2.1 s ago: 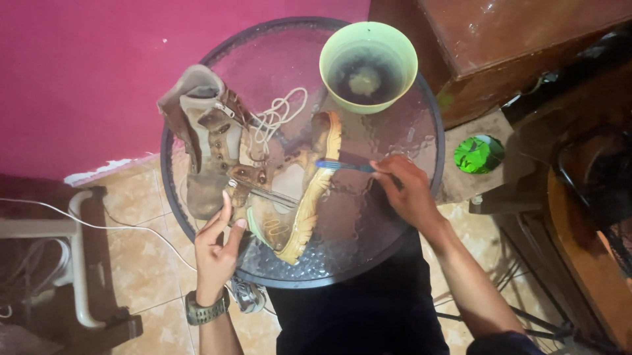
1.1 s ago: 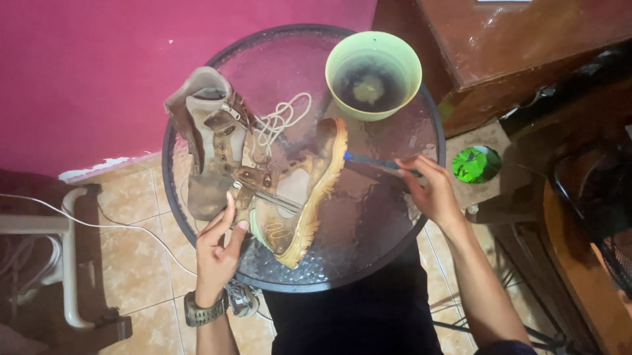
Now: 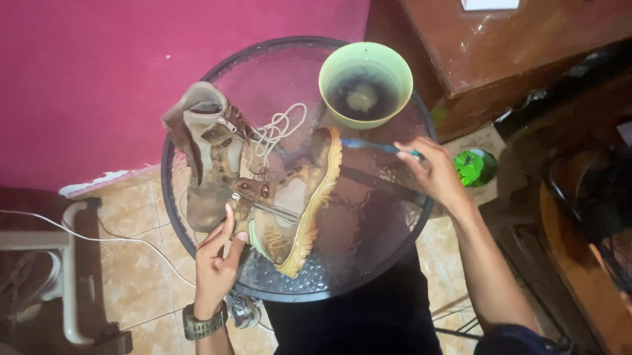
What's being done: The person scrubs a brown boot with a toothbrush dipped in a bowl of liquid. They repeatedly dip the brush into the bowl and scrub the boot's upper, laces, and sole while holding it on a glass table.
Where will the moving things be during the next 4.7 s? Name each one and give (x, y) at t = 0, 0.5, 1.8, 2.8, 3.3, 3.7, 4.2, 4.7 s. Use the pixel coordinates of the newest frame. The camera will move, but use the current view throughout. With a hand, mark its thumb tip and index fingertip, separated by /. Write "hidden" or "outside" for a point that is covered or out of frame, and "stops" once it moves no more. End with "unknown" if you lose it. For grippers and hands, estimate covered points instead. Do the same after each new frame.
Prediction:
blue toothbrush: (380, 147) (375, 154) (365, 136) (364, 137) (370, 143) (366, 170) (379, 154) (364, 160)
right hand: (395, 157)/(394, 153) (394, 163)/(394, 159) (380, 145)/(376, 143) (380, 147)/(374, 143) (384, 153)/(382, 152) (383, 175)/(382, 175) (397, 163)/(391, 153) (387, 165)/(384, 156)

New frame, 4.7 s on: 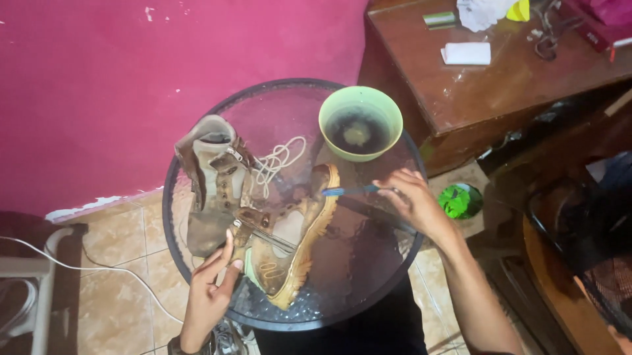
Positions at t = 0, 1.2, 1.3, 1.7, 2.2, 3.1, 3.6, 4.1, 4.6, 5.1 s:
blue toothbrush: (359, 190) (358, 204) (371, 201) (370, 208) (349, 225) (352, 237) (341, 233) (334, 239) (331, 246) (322, 267)
right hand: (381, 195)/(378, 187) (374, 208)/(367, 199) (384, 207)/(379, 200) (384, 211)/(378, 205) (368, 224)/(364, 215) (368, 239)/(364, 231) (359, 241)/(356, 234) (350, 243)/(343, 234) (348, 245)/(345, 240) (343, 260)/(338, 255)

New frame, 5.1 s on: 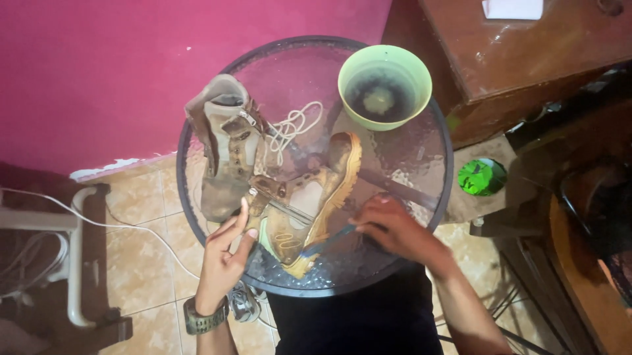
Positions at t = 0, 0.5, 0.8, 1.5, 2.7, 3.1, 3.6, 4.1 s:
blue toothbrush: (336, 237) (356, 232) (345, 235) (325, 252) (326, 267) (332, 267) (337, 276) (325, 280)
right hand: (358, 231)/(353, 226) (376, 229)/(368, 221) (363, 234)/(358, 228) (345, 244)/(347, 245) (350, 260)/(346, 259) (359, 263)/(352, 258) (361, 274)/(355, 270) (357, 275)/(352, 273)

